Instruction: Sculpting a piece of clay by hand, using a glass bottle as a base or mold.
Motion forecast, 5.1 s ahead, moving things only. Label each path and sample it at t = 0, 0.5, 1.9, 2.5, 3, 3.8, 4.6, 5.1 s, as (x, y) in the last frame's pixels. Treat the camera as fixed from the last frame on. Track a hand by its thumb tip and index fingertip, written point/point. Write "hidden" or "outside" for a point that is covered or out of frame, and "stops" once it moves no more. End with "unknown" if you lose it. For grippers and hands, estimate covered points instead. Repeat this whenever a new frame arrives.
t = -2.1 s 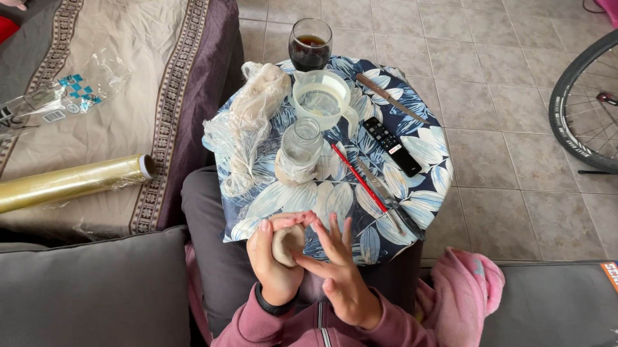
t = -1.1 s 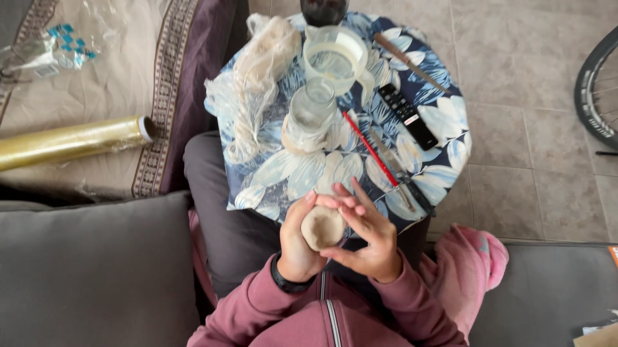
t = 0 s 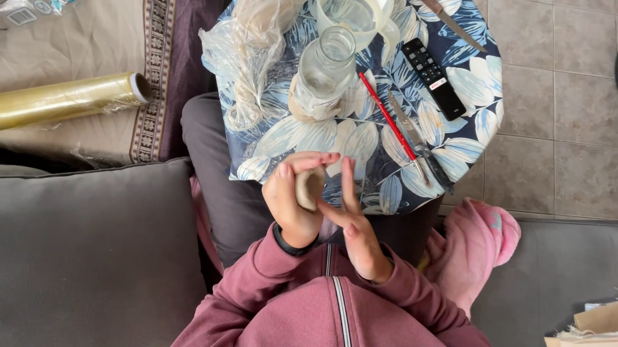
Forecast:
beige clay piece: (308, 189) (326, 205) (327, 192) (349, 167) (269, 156) (298, 140) (322, 124) (330, 164)
clear glass bottle: (325, 69) (325, 69) (325, 69) (325, 69) (337, 73) (370, 55) (362, 68) (343, 94)
left hand: (284, 164)/(320, 164) (311, 187)/(342, 178) (309, 153)/(341, 124) (364, 176)/(360, 152) (234, 148)/(290, 134) (299, 143)/(288, 120) (329, 132)/(309, 89) (334, 179)/(332, 157)
right hand: (347, 227)/(313, 195) (349, 221)/(318, 188) (308, 227)/(349, 153) (374, 166)/(346, 139) (326, 94)/(399, 7) (359, 50)/outside (378, 37)/(368, 1) (387, 52)/(339, 20)

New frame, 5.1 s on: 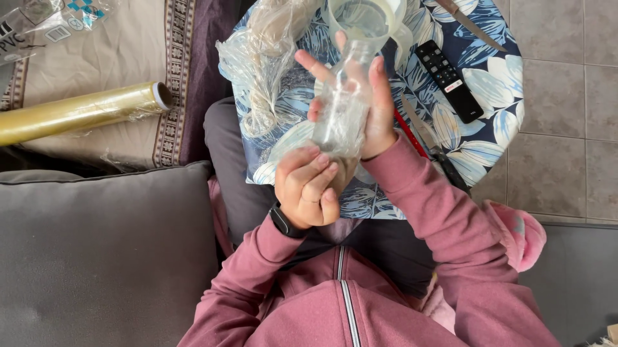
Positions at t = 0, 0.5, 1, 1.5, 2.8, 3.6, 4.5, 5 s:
beige clay piece: (333, 173) (333, 164) (336, 157) (357, 159) (334, 160) (340, 161) (337, 158) (331, 156)
clear glass bottle: (345, 104) (332, 103) (333, 102) (367, 100) (355, 99) (363, 96) (363, 98) (358, 98)
left hand: (337, 188)/(335, 166) (330, 162)/(329, 150) (328, 146)/(328, 134) (370, 172)/(365, 127) (349, 183)/(345, 139) (357, 181)/(352, 134) (352, 180)/(355, 135) (344, 177)/(349, 134)
right hand: (386, 62)/(341, 31) (351, 60)/(351, 38) (585, 105)/(533, 35) unknown

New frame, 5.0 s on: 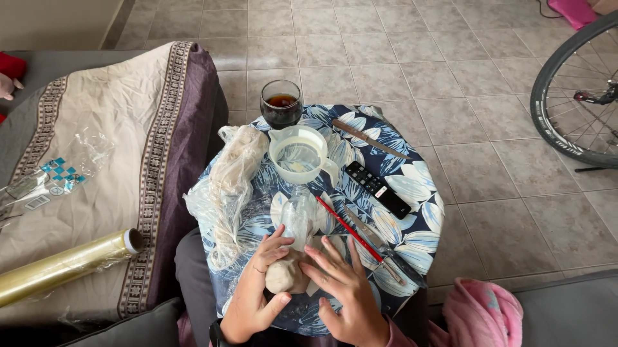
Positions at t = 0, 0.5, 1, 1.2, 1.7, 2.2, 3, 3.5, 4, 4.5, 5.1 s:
left hand: (294, 293)/(293, 252) (292, 286)/(293, 250) (293, 282)/(294, 250) (293, 282)/(293, 250) (297, 284)/(294, 250) (298, 285)/(297, 254) (296, 283)/(294, 243) (305, 294)/(275, 239) (305, 298)/(287, 248) (297, 292)/(275, 246) (298, 291)/(277, 243)
right hand: (321, 302)/(301, 268) (303, 311)/(297, 267) (313, 309)/(300, 270) (313, 306)/(301, 269) (310, 291)/(299, 253) (325, 290)/(306, 260) (317, 284)/(293, 246) (306, 277)/(286, 241) (311, 287)/(296, 244) (299, 308)/(299, 262) (325, 288)/(315, 245)

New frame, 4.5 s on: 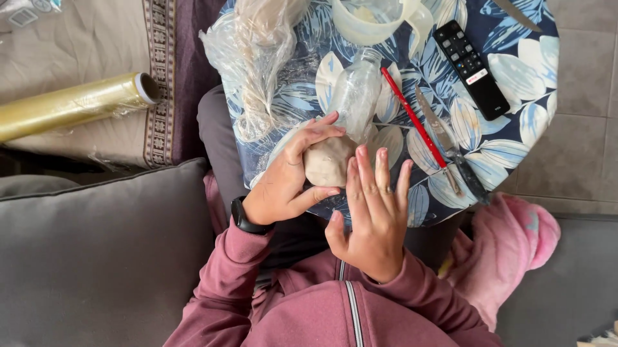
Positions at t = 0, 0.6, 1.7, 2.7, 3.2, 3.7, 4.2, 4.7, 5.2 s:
beige clay piece: (328, 161) (336, 157) (328, 161) (342, 145) (339, 143) (340, 144) (341, 143) (338, 143) (341, 137)
clear glass bottle: (355, 96) (364, 91) (357, 94) (370, 86) (370, 86) (368, 85) (369, 82) (367, 82) (367, 71)
left hand: (341, 191)/(325, 132) (339, 188)/(327, 129) (336, 189)/(330, 130) (342, 169)/(347, 112) (338, 164)/(339, 98) (338, 164)/(343, 101) (336, 164)/(343, 101) (336, 165)/(340, 102) (338, 158)/(338, 95)
right hand: (337, 207)/(349, 157) (374, 194)/(376, 141) (355, 178)/(345, 133) (366, 196)/(363, 160) (338, 171)/(340, 115) (349, 171)/(342, 115) (341, 171)/(342, 113) (341, 177)/(338, 115) (356, 160)/(343, 104)

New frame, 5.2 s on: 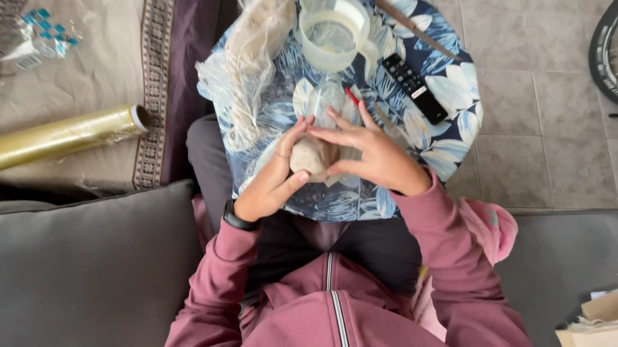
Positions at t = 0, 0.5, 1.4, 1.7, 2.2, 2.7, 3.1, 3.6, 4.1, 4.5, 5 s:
beige clay piece: (311, 158) (309, 160) (309, 161) (308, 162) (310, 164) (303, 156) (315, 149) (358, 139) (349, 132) (356, 126) (356, 127)
left hand: (309, 175)/(305, 123) (308, 177)/(302, 125) (300, 182)/(294, 125) (299, 184)/(295, 126) (322, 199)/(288, 120) (318, 185)/(274, 114) (331, 181)/(288, 91) (381, 124)/(350, 21) (376, 157)/(357, 118) (370, 159)/(360, 101) (372, 161)/(360, 100)
right hand: (326, 176)/(311, 132) (327, 170)/(310, 137) (309, 189)/(305, 139) (310, 187)/(306, 140) (325, 189)/(319, 123) (330, 168)/(303, 123) (325, 160)/(314, 117) (343, 180)/(353, 134) (341, 196)/(358, 164) (398, 170)/(421, 99) (374, 161)/(392, 126)

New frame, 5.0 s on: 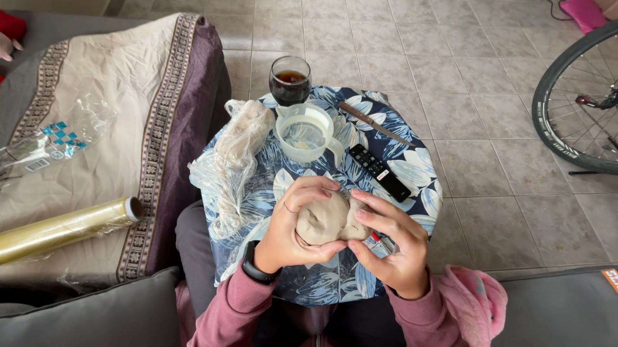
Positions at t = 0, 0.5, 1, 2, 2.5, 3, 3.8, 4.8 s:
beige clay piece: (328, 217) (325, 219) (324, 222) (328, 230) (335, 232) (327, 233) (323, 224) (326, 222)
left hand: (345, 244)/(328, 197) (348, 246)/(326, 195) (346, 245)/(324, 194) (353, 254)/(328, 203) (355, 259)/(328, 204) (349, 258)/(316, 208) (348, 249)/(316, 199) (349, 250)/(319, 199)
right hand: (347, 244)/(357, 215) (362, 235)/(349, 219) (356, 236)/(341, 220) (354, 262)/(344, 228) (369, 161)/(350, 133) (298, 153)/(303, 153) (331, 155)/(322, 165) (383, 281)/(362, 228)

